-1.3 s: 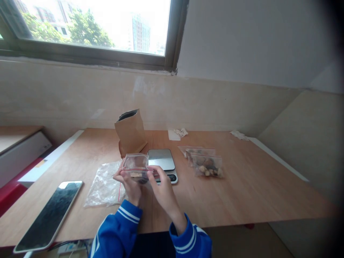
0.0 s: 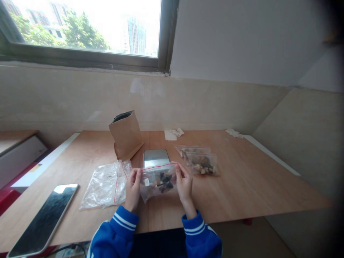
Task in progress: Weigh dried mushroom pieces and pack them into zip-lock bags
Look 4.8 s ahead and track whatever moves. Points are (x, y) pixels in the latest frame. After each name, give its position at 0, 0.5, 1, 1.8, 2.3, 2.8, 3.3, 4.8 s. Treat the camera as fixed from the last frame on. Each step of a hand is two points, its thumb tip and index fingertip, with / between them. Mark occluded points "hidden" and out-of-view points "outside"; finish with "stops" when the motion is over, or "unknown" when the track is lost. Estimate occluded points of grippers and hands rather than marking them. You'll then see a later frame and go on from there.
left hand: (141, 170)/(144, 173) (139, 173)/(142, 173) (141, 174)/(141, 174) (145, 175)/(144, 174) (144, 175)/(142, 174) (146, 176)/(146, 177) stops
right hand: (177, 166)/(173, 164) (177, 170)/(173, 171) (180, 171)/(175, 172) (176, 172)/(175, 172) (176, 172)/(175, 173) (173, 173)/(172, 169) (172, 172)/(169, 174) (171, 175)/(169, 175)

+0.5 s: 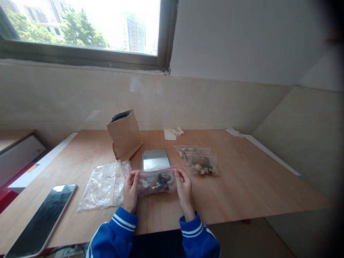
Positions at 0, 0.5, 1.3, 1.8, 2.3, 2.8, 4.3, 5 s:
left hand: (138, 173)/(141, 174) (140, 175)/(140, 174) (144, 176)/(143, 175) (142, 175)/(141, 174) (145, 176)/(145, 178) (147, 178)/(147, 179) (146, 178)/(146, 176) (149, 179)/(150, 179)
right hand: (176, 171)/(173, 171) (179, 171)/(175, 172) (176, 173)/(174, 172) (175, 173)/(174, 173) (173, 174)/(171, 170) (171, 173)/(168, 174) (170, 176)/(169, 175) (165, 179)/(164, 178)

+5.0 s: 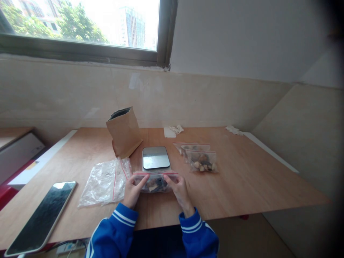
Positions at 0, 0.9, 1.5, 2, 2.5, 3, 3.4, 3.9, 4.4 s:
left hand: (149, 176)/(149, 176) (152, 179)/(152, 178) (152, 178)/(151, 179) (151, 178)/(151, 179) (153, 181)/(153, 180) (154, 181)/(154, 180) (155, 182)/(156, 181) (150, 177)/(154, 179) (141, 169)/(155, 172)
right hand: (165, 176)/(163, 175) (162, 178)/(160, 176) (162, 179)/(160, 178) (163, 177)/(161, 177) (162, 179)/(159, 178) (160, 180)/(159, 181) (158, 180)/(158, 181) (162, 177)/(158, 180) (180, 169)/(166, 181)

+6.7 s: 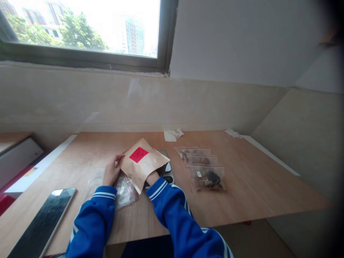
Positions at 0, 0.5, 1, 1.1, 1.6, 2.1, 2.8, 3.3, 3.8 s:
brown paper pouch with red label: (142, 163) (141, 162) (141, 163) (141, 163) (141, 158) (131, 141) (132, 142) (135, 146) (138, 149)
handful of dried mushroom pieces: hidden hidden hidden hidden (159, 168) (158, 159) (155, 162) (162, 161) (162, 161)

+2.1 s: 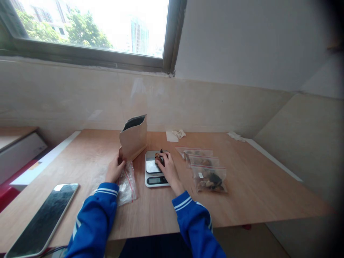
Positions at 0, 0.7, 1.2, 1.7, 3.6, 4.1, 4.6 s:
brown paper pouch with red label: (134, 139) (135, 140) (138, 144) (140, 148) (140, 160) (140, 164) (139, 163)
right hand: (158, 160)/(158, 155) (164, 164)/(159, 159) (163, 160)/(159, 150) (144, 167)/(138, 158) unknown

